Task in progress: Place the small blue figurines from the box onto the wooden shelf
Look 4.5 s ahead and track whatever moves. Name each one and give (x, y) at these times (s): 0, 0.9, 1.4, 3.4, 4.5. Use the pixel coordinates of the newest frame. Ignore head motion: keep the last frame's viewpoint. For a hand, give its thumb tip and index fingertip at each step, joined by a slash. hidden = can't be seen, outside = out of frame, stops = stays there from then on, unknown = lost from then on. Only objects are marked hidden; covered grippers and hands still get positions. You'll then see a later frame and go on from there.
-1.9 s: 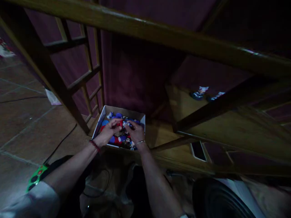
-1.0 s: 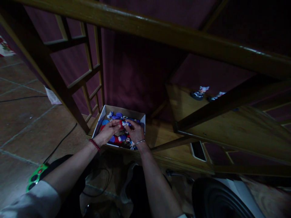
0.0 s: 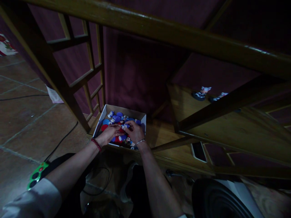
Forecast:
small blue and white figurine with red base: (125, 127) (123, 128) (122, 127) (123, 129) (120, 129)
right hand: (125, 128)/(125, 124) (123, 129)/(122, 125) (122, 128)/(121, 125) (123, 131)/(122, 127) (120, 131)/(118, 126)

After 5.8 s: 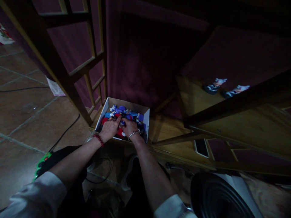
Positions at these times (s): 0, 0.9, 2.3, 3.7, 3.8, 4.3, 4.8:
left hand: (117, 126)/(121, 116) (115, 126)/(118, 124) stops

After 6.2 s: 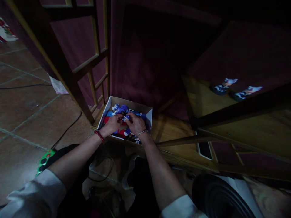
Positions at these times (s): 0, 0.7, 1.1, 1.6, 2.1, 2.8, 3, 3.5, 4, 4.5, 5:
small blue and white figurine with red base: (126, 119) (127, 119) (129, 120) (129, 122) (128, 121) (137, 136) (147, 146) (188, 177) outside outside outside
left hand: (122, 121)/(126, 118) (125, 122)/(126, 119) (128, 126)/(129, 121) (129, 127)/(129, 123) (129, 127)/(128, 122) (139, 146)/(135, 134) (150, 161)/(145, 144) (193, 202)/(181, 175) outside/(262, 212) outside (276, 155)/(287, 136)
right hand: (127, 120)/(126, 115) (127, 121)/(127, 115) (129, 122)/(129, 115) (129, 123)/(128, 116) (128, 126)/(131, 113) (135, 144)/(137, 133) (144, 154)/(145, 140) (180, 189)/(183, 167) outside/(271, 200) outside (276, 153)/outside

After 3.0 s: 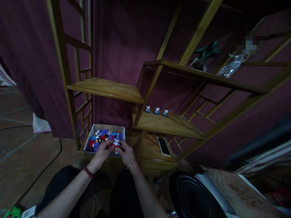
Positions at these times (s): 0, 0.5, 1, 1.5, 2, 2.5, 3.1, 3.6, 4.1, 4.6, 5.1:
small blue and white figurine with red base: (116, 142) (131, 146) (147, 143) (155, 131) (155, 124) (154, 121) (153, 116) (152, 114) (151, 112) stops
left hand: (117, 146)/(115, 142) (131, 152)/(129, 147) (146, 149)/(144, 143) (151, 137)/(152, 132) (150, 128)/(153, 123) (150, 125)/(153, 120) (149, 122)/(153, 117) (149, 120)/(152, 116) (148, 120)/(150, 115) stops
right hand: (116, 148)/(116, 141) (130, 153)/(130, 144) (146, 150)/(147, 140) (153, 137)/(156, 129) (153, 129)/(156, 120) (152, 125)/(154, 117) (151, 120)/(153, 113) (151, 118)/(152, 111) (148, 116)/(150, 109) stops

